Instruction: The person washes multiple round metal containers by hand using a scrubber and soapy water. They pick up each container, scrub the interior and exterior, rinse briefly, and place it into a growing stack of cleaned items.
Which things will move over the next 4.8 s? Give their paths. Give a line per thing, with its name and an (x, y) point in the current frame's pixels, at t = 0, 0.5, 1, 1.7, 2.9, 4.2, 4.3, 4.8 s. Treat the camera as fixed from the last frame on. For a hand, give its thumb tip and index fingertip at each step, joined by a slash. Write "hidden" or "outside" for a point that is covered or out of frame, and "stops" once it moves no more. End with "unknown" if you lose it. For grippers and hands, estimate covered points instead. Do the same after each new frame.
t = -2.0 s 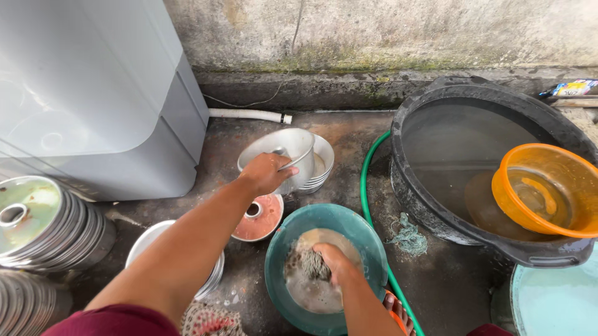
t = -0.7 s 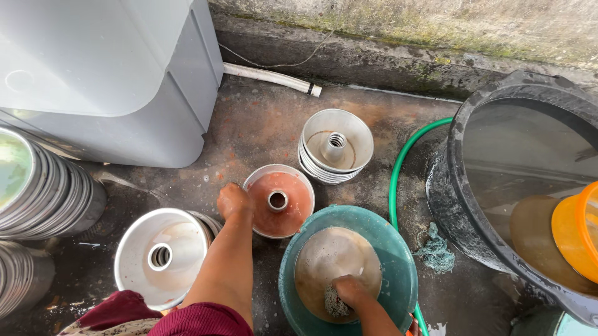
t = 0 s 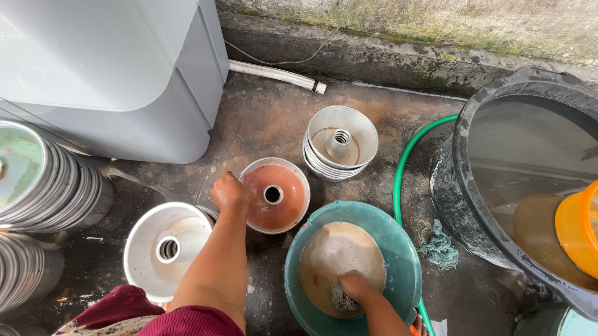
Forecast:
aluminium ring cake pan: (273, 195) (269, 196) (296, 161) (306, 168) (307, 202) (327, 199) (339, 223) (338, 211)
grey mesh scrubber: (343, 298) (340, 300) (342, 301) (360, 281) (305, 217) (310, 232) (308, 233) (298, 239)
left hand: (240, 176)/(231, 178) (247, 188)/(230, 180) (269, 180)/(273, 173) (269, 169)/(275, 158) (293, 211)/(244, 158) (323, 240)/(268, 148) (326, 239)/(285, 155) (318, 236)/(299, 156)
right hand: (340, 280)/(342, 284) (336, 280)/(336, 290) (338, 282)/(339, 286) (353, 297)/(345, 274) (268, 230)/(264, 202) (293, 238)/(294, 222) (285, 241)/(288, 224) (279, 247)/(284, 227)

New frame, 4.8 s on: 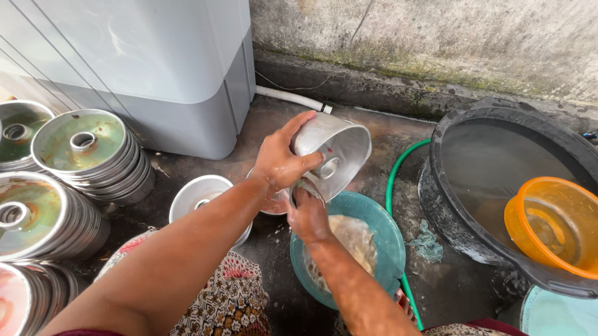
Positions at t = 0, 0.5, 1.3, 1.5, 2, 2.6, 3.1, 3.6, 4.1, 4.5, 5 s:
aluminium ring cake pan: (331, 155) (308, 166) (283, 185) (283, 177) (325, 195) (306, 188) (305, 197) (307, 204) (305, 205) (300, 204) (298, 201)
grey mesh scrubber: (304, 189) (300, 193) (356, 261) (318, 257) hidden hidden (325, 184) (327, 181) (327, 183) hidden hidden
left hand: (317, 167)/(308, 124) (297, 168)/(295, 134) (290, 162)/(280, 141) (294, 156)/(279, 136) (334, 193)/(329, 155) (314, 187)/(308, 147) (309, 189)/(307, 150) (314, 196)/(317, 156) (313, 196)/(313, 155) (314, 198)/(313, 156) (312, 202)/(312, 156)
right hand: (290, 195)/(294, 180) (297, 207)/(290, 185) (343, 275)/(344, 261) (319, 239)/(308, 235) (322, 173)/(319, 167) (304, 177)/(308, 159) (311, 182)/(309, 174) (312, 182)/(314, 169) (309, 183)/(315, 169) (307, 187)/(313, 175) (300, 189)/(303, 175)

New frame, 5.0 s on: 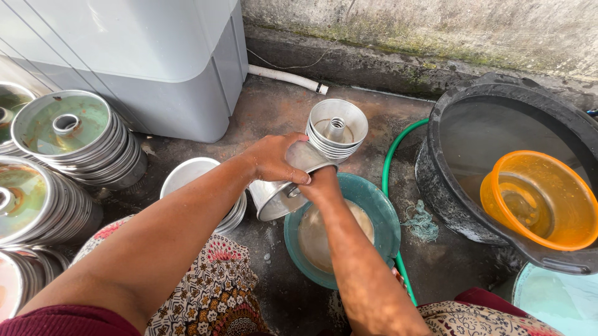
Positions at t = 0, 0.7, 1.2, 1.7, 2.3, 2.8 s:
aluminium ring cake pan: (290, 182) (295, 168) (322, 134) (350, 142) (346, 145) (363, 121)
grey mesh scrubber: hidden hidden (340, 131) (376, 123) (366, 128) (385, 119)
left hand: (304, 182)/(304, 136) (311, 169)/(281, 133) (307, 142)/(300, 91) (345, 147)/(332, 92) (344, 151)/(331, 99) (341, 152)/(343, 85)
right hand: (292, 171)/(296, 156) (289, 155)/(288, 143) (332, 126)/(321, 131) (356, 136)/(366, 109) (349, 141)/(356, 126) (367, 119)/(368, 112)

